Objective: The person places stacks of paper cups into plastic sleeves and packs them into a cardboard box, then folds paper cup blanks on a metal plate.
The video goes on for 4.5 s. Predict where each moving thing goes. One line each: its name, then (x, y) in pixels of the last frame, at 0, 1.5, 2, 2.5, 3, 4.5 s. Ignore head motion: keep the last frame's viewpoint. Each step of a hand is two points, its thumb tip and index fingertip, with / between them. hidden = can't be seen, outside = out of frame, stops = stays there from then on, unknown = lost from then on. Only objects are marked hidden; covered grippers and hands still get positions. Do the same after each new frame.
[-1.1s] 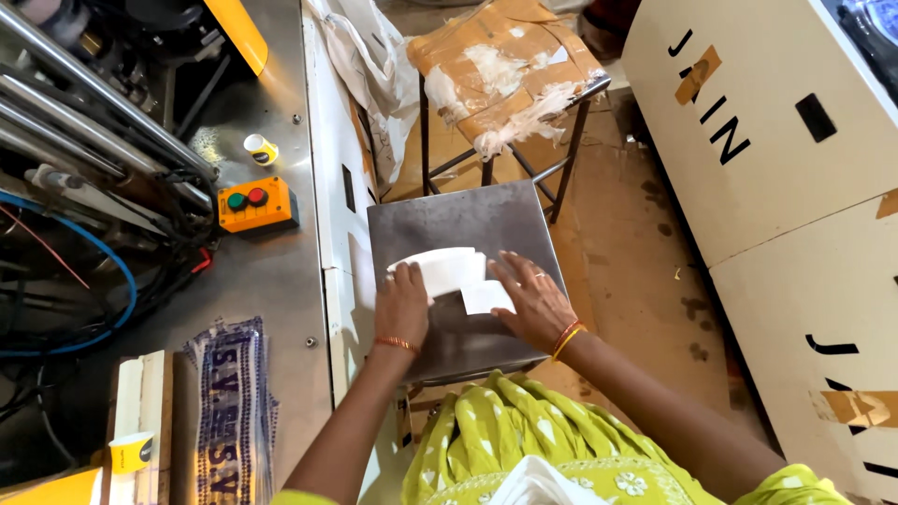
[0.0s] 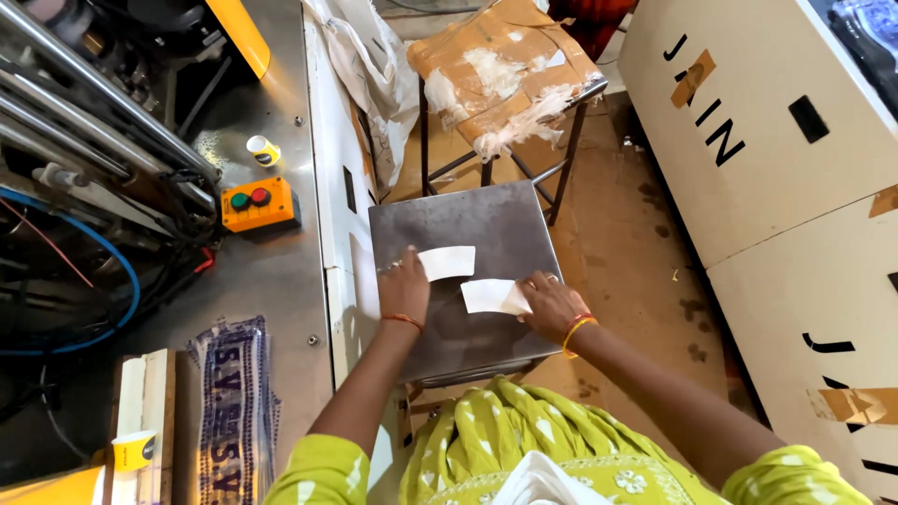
stack of white paper cup blanks: (501, 296) (501, 298) (502, 300) (502, 300) (518, 304) (471, 292)
thin bunch of white paper cup blanks: (441, 262) (441, 262) (449, 294) (494, 361) hidden hidden
left hand: (418, 272)/(414, 257) (417, 274)/(410, 254) (429, 322)/(410, 285) (471, 367)/(470, 361) (498, 327)/(504, 275) (475, 324)/(450, 295)
right hand: (519, 319)/(518, 286) (518, 319)/(521, 287) (500, 328)/(500, 273) (513, 373)/(504, 341) (518, 331)/(523, 284) (485, 306)/(494, 257)

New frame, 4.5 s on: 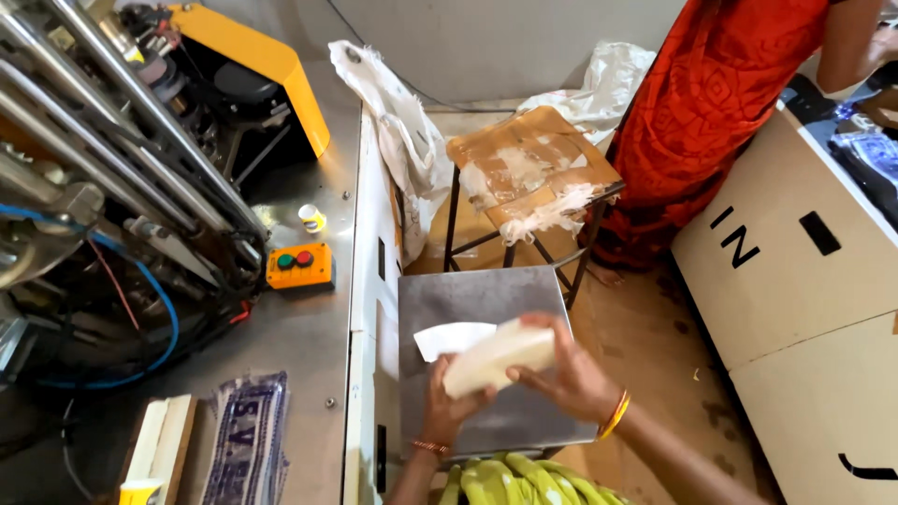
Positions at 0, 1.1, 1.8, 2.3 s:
stack of white paper cup blanks: (500, 358) (443, 318) (529, 394) (516, 408)
left hand: (497, 392)/(474, 361) (426, 341)/(407, 301) (511, 407)/(519, 354) (497, 432)/(503, 387)
right hand: (511, 373)/(522, 327) (484, 398)/(508, 318) (525, 413)/(535, 376) (533, 427)/(526, 387)

